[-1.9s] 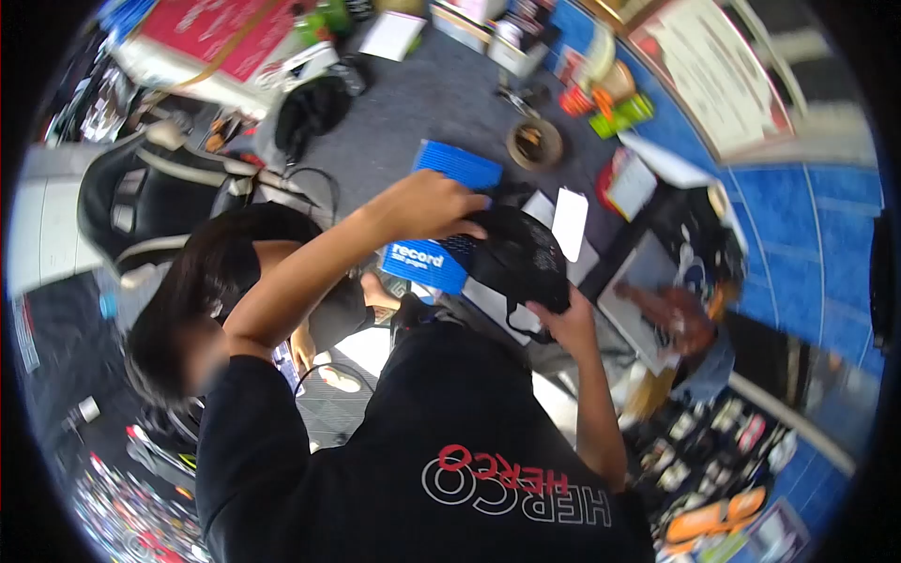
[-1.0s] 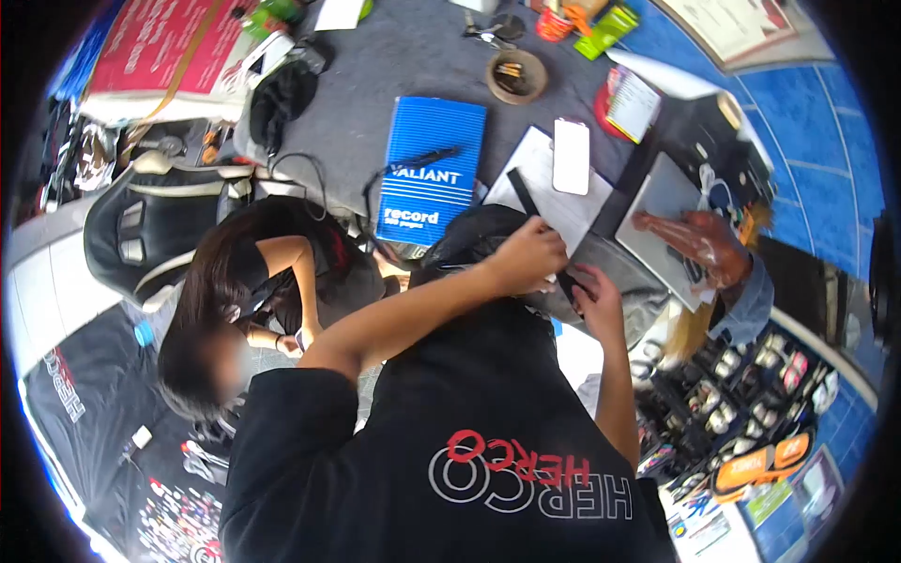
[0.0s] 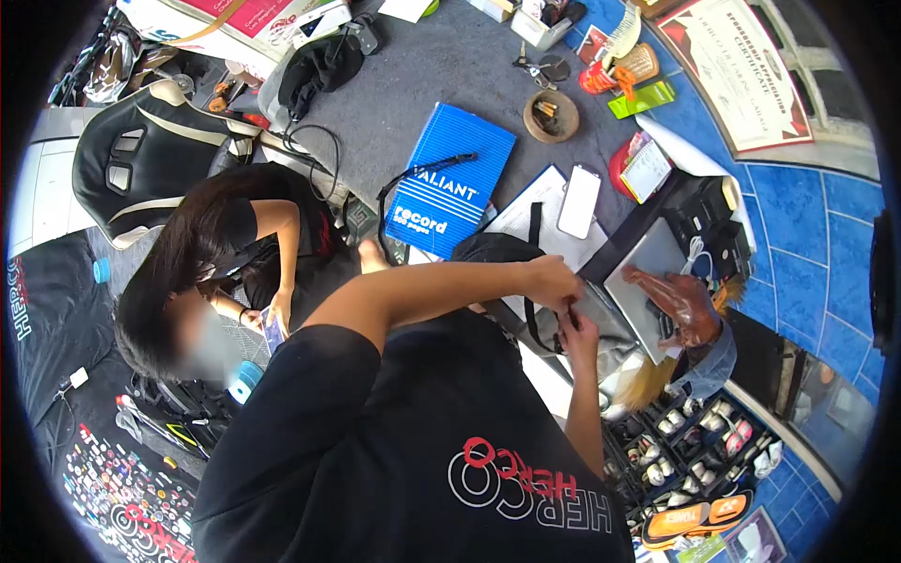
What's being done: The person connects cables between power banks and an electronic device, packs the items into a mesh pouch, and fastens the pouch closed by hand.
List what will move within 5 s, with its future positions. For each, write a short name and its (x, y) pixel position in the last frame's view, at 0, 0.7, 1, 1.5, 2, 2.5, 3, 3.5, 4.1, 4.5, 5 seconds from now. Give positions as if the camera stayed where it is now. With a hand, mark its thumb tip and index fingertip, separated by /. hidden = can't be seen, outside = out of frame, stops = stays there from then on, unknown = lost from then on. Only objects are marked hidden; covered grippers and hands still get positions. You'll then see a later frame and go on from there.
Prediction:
black mesh pouch with straps: (500, 260) (511, 275) (515, 274) (536, 274) (528, 261) (524, 255) (525, 260) (505, 265) (522, 267) (530, 270) (540, 269)
black square device with barcode label: hidden hidden hidden hidden hidden hidden hidden (522, 244) (533, 300) (525, 304) (522, 302)
left hand: (561, 311)/(562, 302) (570, 300)/(569, 290) (564, 278)/(566, 265) (514, 250)/(499, 246) (466, 261)/(453, 251) (488, 226)/(479, 217) (490, 210)/(487, 195) (478, 240)/(475, 234) (516, 260)/(508, 277) (492, 276)/(502, 261) (503, 248)/(500, 268)
right hand: (559, 315)/(559, 314) (559, 298)/(557, 303) (561, 301)/(561, 301) (537, 294)/(558, 266) (537, 280)/(533, 255) (541, 287)/(534, 270) (502, 308)/(507, 301) (512, 257)/(533, 232) (525, 323)/(525, 281) (506, 323)/(511, 298) (511, 245)/(529, 242)

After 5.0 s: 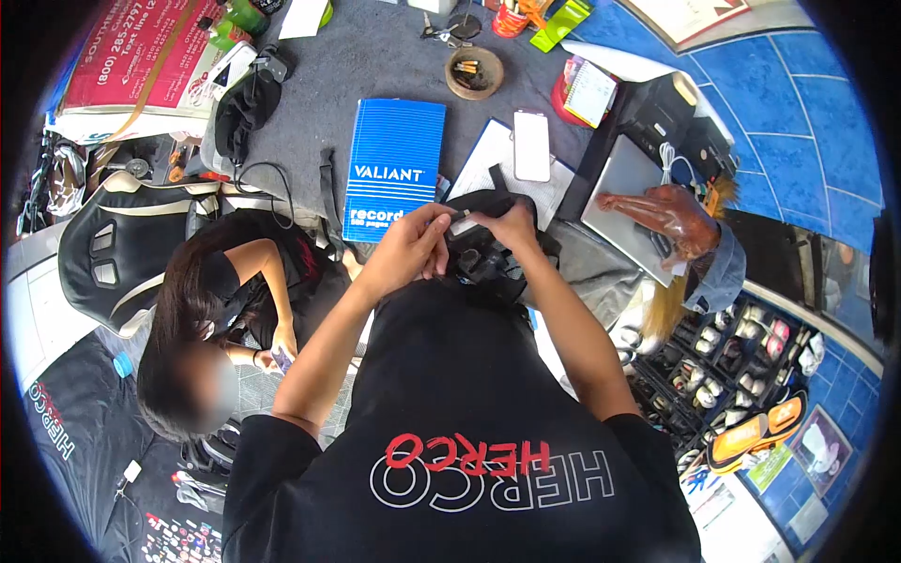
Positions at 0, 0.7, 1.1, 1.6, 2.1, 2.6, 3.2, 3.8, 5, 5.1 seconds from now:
black mesh pouch with straps: (493, 232) (493, 232) (493, 232) (493, 232) (493, 232) (493, 232) (463, 234) (465, 219) (466, 233) (466, 233)
dark gray power bank: (467, 220) (535, 251) (551, 256) (556, 249) (547, 255) (487, 266) (464, 209) (478, 214) stops
black square device with barcode label: (486, 263) hidden hidden hidden hidden hidden hidden (457, 257) (465, 227) (474, 247)
left hand: (448, 216)/(453, 236) (489, 260)/(497, 248) (516, 266)/(523, 253) (522, 265)/(529, 250) (517, 274)/(527, 264) (467, 281)/(454, 251) (426, 247)/(410, 239) (410, 245)/(389, 236) (465, 249)/(455, 204) (472, 262)/(480, 212)
right hand: (476, 211)/(495, 202) (527, 268)/(534, 230) (544, 274)/(547, 236) (554, 270)/(554, 229) (546, 273)/(536, 233) (496, 288)/(479, 255) (469, 214)/(470, 212) (462, 271)/(474, 232) (533, 229)/(510, 221) (509, 241)/(494, 225)

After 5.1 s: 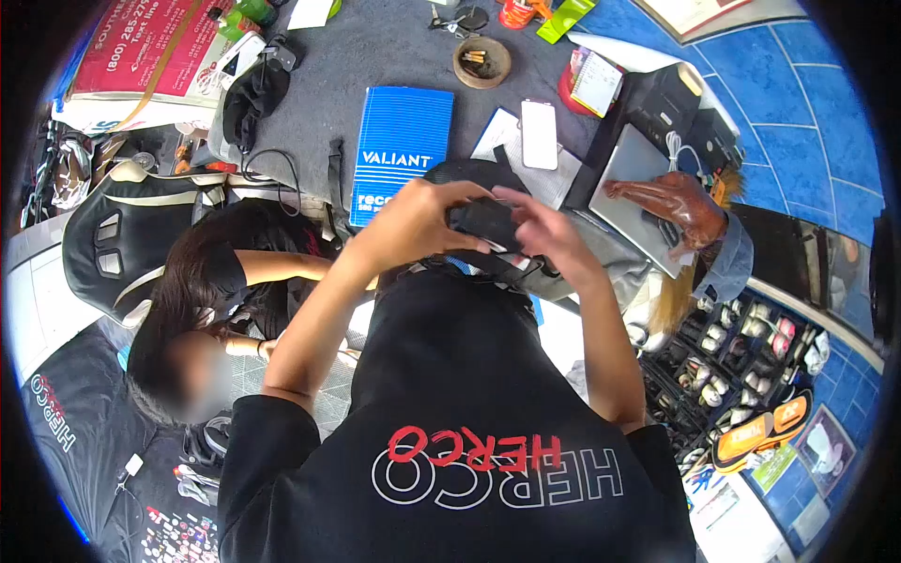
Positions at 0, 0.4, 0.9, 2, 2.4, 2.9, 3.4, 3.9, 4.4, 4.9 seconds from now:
black square device with barcode label: (483, 222) (524, 252) (538, 265) (491, 207) (628, 168) (642, 148) (681, 156) (777, 192) (645, 135) (637, 134)
black USB cable: hidden (437, 252) hidden (426, 228) (503, 260) (556, 249) (521, 241) (453, 162) (521, 179) (557, 213)
left hand: (481, 240)/(489, 190) (405, 259)/(406, 263) (439, 215)/(433, 199) (454, 191)/(450, 189) (391, 123)/(409, 131) (495, 163)/(514, 155) (445, 147)/(465, 160) (247, 157)/(264, 146) (527, 188)/(536, 197) (551, 221)/(552, 204)
right hand: (518, 219)/(503, 205) (521, 270)/(522, 240) (539, 296)/(539, 252) (510, 236)/(497, 205) (665, 176)/(594, 163) (692, 166)/(603, 125) (736, 190)/(636, 105) (796, 236)/(763, 141) (659, 177)/(602, 102) (697, 171)/(594, 104)

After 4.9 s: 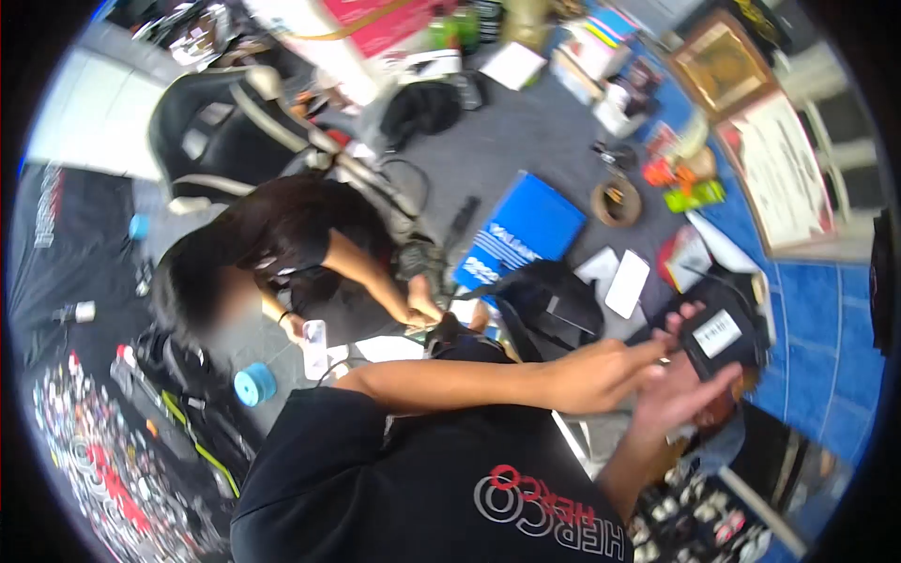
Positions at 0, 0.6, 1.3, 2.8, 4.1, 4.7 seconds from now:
black square device with barcode label: (718, 335) (733, 340) (748, 368) (725, 358) (547, 341) hidden
black USB cable: (650, 366) (616, 348) (618, 372) (570, 364) (512, 177) (512, 177)
left hand: (654, 372)/(654, 360) (650, 391)/(653, 380) (645, 420)/(649, 409) (662, 380)/(650, 378) (555, 303)/(546, 312) (580, 345)/(587, 336)
right hand: (740, 372)/(704, 305) (746, 359)/(727, 315) (763, 395)/(738, 321) (739, 369)/(731, 307) (536, 372)/(540, 341) (618, 337)/(602, 327)

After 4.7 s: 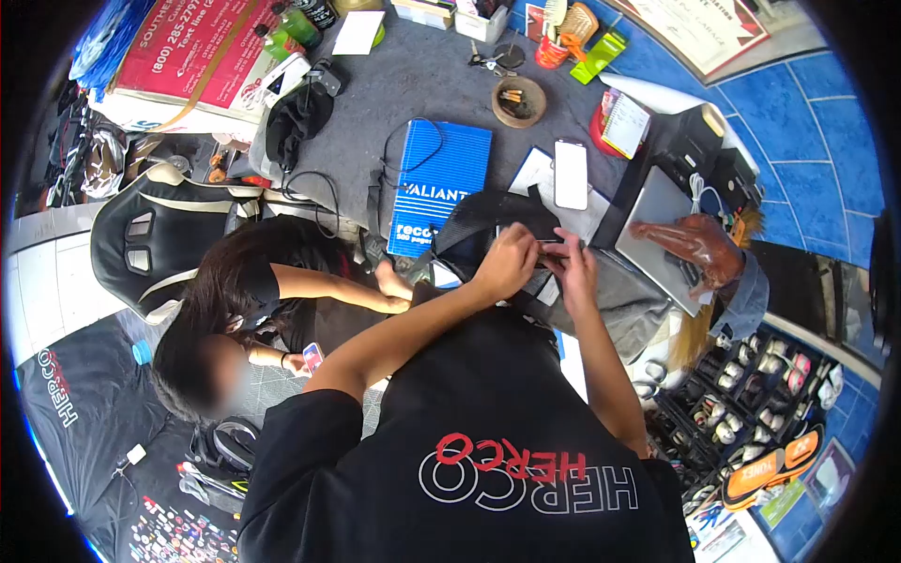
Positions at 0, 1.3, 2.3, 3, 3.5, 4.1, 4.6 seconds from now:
dark gray power bank: (521, 234) (502, 210) (514, 220) (509, 224) (499, 220) (504, 199) (495, 203)
left hand: (536, 261)/(539, 248) (526, 212)/(504, 198) (485, 191)/(522, 204) (474, 194)/(496, 202) (473, 188)/(476, 205) (460, 163)/(463, 168) (446, 164)/(465, 170)
right hand: (575, 235)/(556, 231) (581, 238)/(579, 230) (539, 260)/(542, 250) (536, 259)/(537, 255) (530, 271)/(529, 266) (541, 268)/(544, 256) (538, 262)/(540, 251)

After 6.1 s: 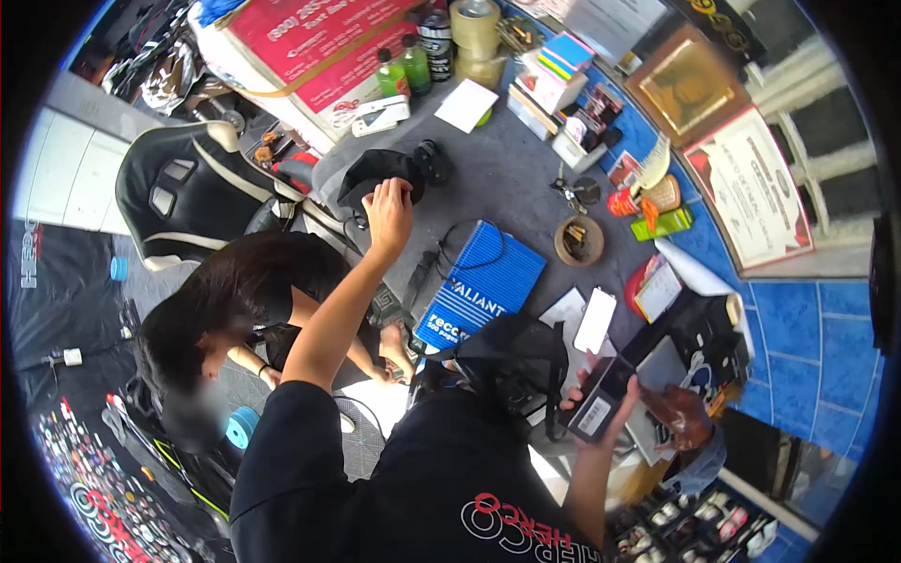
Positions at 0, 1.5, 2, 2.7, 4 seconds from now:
dark gray power bank: (601, 400) (648, 497) (660, 517) (614, 418) (478, 174)
black cap with strap mount: (380, 176) (411, 220) stops
white rectangular device: (380, 113) (380, 113) (380, 113) (380, 113) (399, 129)
left hand: (403, 192)/(402, 186) (627, 490)/(632, 461) (634, 516)/(641, 482) (588, 435)/(598, 392) (389, 139)/(391, 118)
right hand: (637, 376)/(593, 352) (654, 475)/(660, 446) (663, 500)/(679, 473) (603, 410)/(617, 376) (400, 139)/(405, 107)

